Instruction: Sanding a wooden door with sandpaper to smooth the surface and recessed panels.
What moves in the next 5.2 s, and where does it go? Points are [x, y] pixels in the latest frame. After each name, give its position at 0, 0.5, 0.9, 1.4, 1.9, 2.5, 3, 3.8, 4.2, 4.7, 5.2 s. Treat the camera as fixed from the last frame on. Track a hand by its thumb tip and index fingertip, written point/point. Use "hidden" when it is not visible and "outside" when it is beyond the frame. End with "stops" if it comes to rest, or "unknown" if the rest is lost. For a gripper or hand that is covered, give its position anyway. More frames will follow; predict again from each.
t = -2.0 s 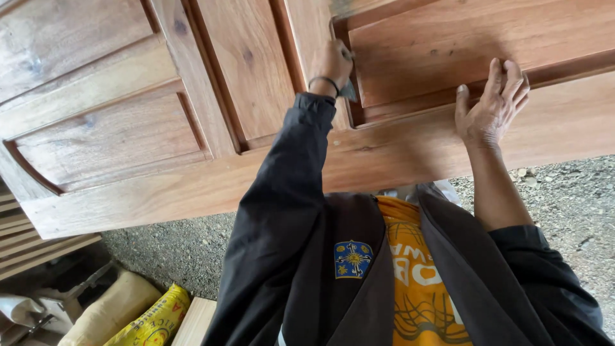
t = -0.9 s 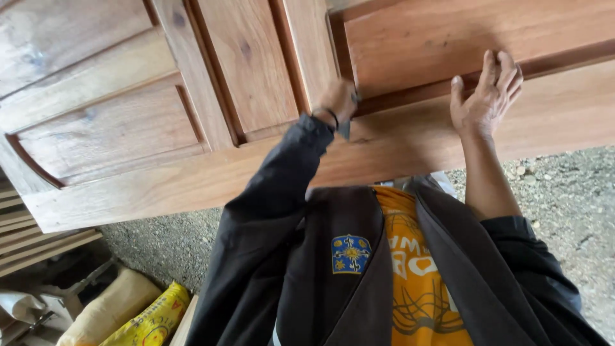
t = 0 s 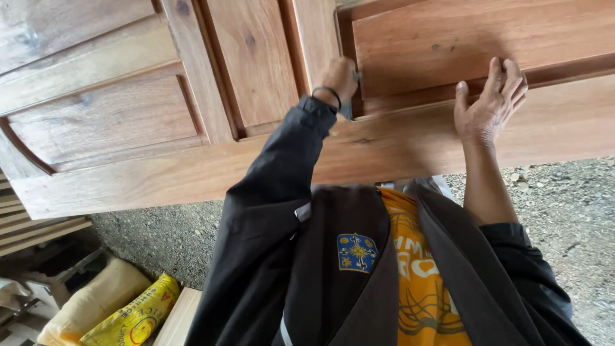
folded gray sandpaper: [350, 100] [351, 109] [344, 58] [347, 125] [345, 121] [358, 117] [366, 125] [370, 112] [368, 110] [376, 110] [363, 121]
left hand: [347, 83]/[349, 87] [349, 95]/[351, 94] [346, 50]/[350, 36] [356, 101]/[359, 103] [360, 100]/[360, 104] [374, 92]/[374, 97] [361, 113]/[361, 117] [310, 132]/[289, 132] stops
right hand: [463, 83]/[494, 61] [463, 84]/[496, 62] [462, 84]/[493, 62] [462, 84]/[494, 61] [463, 83]/[494, 61] [460, 84]/[492, 61] [365, 152]/[361, 118] [371, 124]/[363, 112] [368, 123]/[359, 110] [375, 125]/[365, 119] [367, 123]/[360, 117]

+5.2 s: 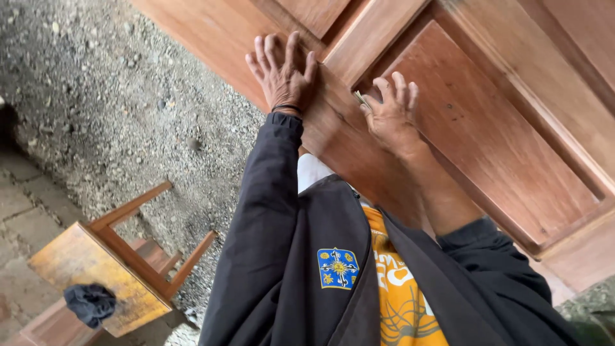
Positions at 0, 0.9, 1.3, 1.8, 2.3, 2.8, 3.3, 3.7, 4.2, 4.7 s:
folded gray sandpaper: [363, 100] [414, 128] [547, 234] [602, 182] [506, 83] [453, 23] [440, 2] [495, 55] [470, 30] [478, 38]
left hand: [313, 57]/[296, 36] [328, 49]/[315, 32] [360, 64]/[348, 45] [401, 58]/[389, 16] [405, 48]/[390, 5] [403, 45]/[388, 0] stops
right hand: [364, 105]/[364, 94] [396, 135]/[400, 122] [544, 239]/[551, 227] [580, 184]/[590, 168] [508, 105]/[505, 83] [461, 49]/[455, 24] [449, 24]/[444, 8] [506, 60]/[489, 47] [465, 17]/[466, 16] [475, 41]/[483, 44]

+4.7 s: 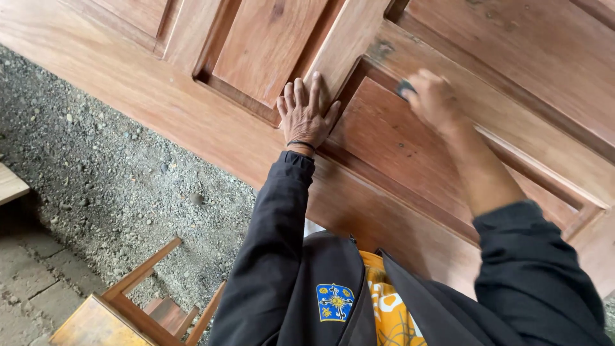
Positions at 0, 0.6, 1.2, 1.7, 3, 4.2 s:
folded gray sandpaper: [406, 89] [419, 95] [480, 139] [456, 122] [545, 177] [514, 164]
left hand: [339, 105]/[316, 75] [340, 106]/[317, 74] [342, 103]/[320, 73] [348, 104]/[327, 74] stops
right hand: [403, 92]/[412, 94] [411, 98]/[421, 101] [477, 137]/[483, 143] [461, 121]/[465, 136] [548, 179]/[539, 179] [520, 172]/[522, 175]

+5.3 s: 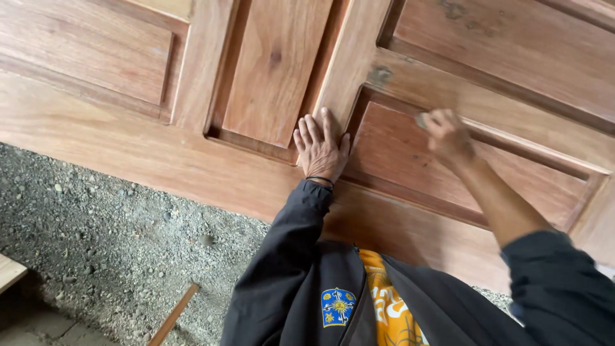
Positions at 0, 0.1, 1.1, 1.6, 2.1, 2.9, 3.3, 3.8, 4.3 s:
folded gray sandpaper: [422, 121] [394, 110] [567, 170] [597, 177] [541, 160] [598, 179] [588, 187] [528, 166] [583, 177]
left hand: [351, 140]/[324, 110] [350, 140]/[324, 111] [359, 138]/[339, 109] [367, 135]/[351, 111] [370, 137]/[354, 113] stops
right hand: [432, 129]/[420, 117] [404, 118]/[392, 110] [554, 187]/[562, 169] [587, 189]/[586, 187] [548, 172]/[545, 173] [605, 186]/[596, 180] [558, 175]/[556, 182] [511, 161]/[509, 166] [581, 182]/[578, 183]

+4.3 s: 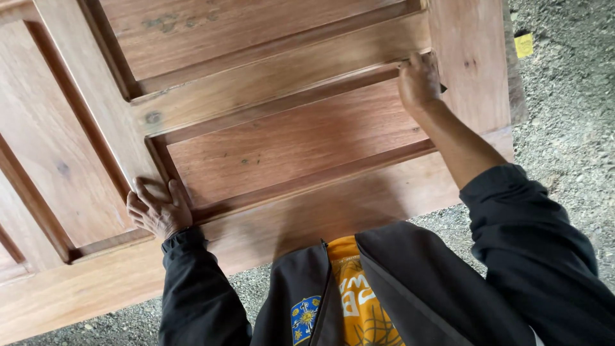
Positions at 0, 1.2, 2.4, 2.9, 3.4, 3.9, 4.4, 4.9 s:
folded gray sandpaper: [407, 66] hidden [183, 186] [157, 154] [152, 154] [151, 158] [157, 148] [208, 217]
left hand: [175, 184]/[135, 182] [166, 187]/[127, 185] [180, 189]/[177, 187] [167, 160]/[158, 158] [161, 161]/[157, 160] [162, 169]/[151, 169] [165, 159]/[153, 149] [206, 207]/[197, 206]
right hand: [409, 72]/[408, 75] [193, 137]/[191, 140] [232, 185]/[225, 170] [244, 176]/[245, 152] [242, 176]/[243, 152] [247, 173]/[245, 150] stops

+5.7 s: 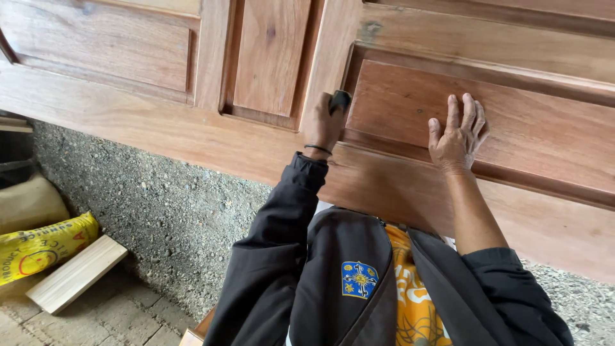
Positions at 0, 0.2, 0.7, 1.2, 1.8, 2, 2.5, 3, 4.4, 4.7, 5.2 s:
folded gray sandpaper: [340, 102] [362, 123] [357, 121] [365, 79] [356, 74] [353, 59] [365, 67] [362, 78] [349, 98] [347, 108] [350, 125]
left hand: [342, 107]/[334, 106] [363, 113]/[354, 114] [358, 121]/[361, 123] [239, 100]/[223, 96] stops
right hand: [433, 121]/[452, 97] [401, 123]/[408, 109] [359, 136]/[356, 114] [358, 75]/[372, 72] [354, 66]/[353, 61] [353, 72]/[343, 69] [361, 63]/[380, 56] [360, 56]/[371, 53] [351, 75]/[356, 82] [348, 83]/[354, 88] [350, 100]/[357, 100]

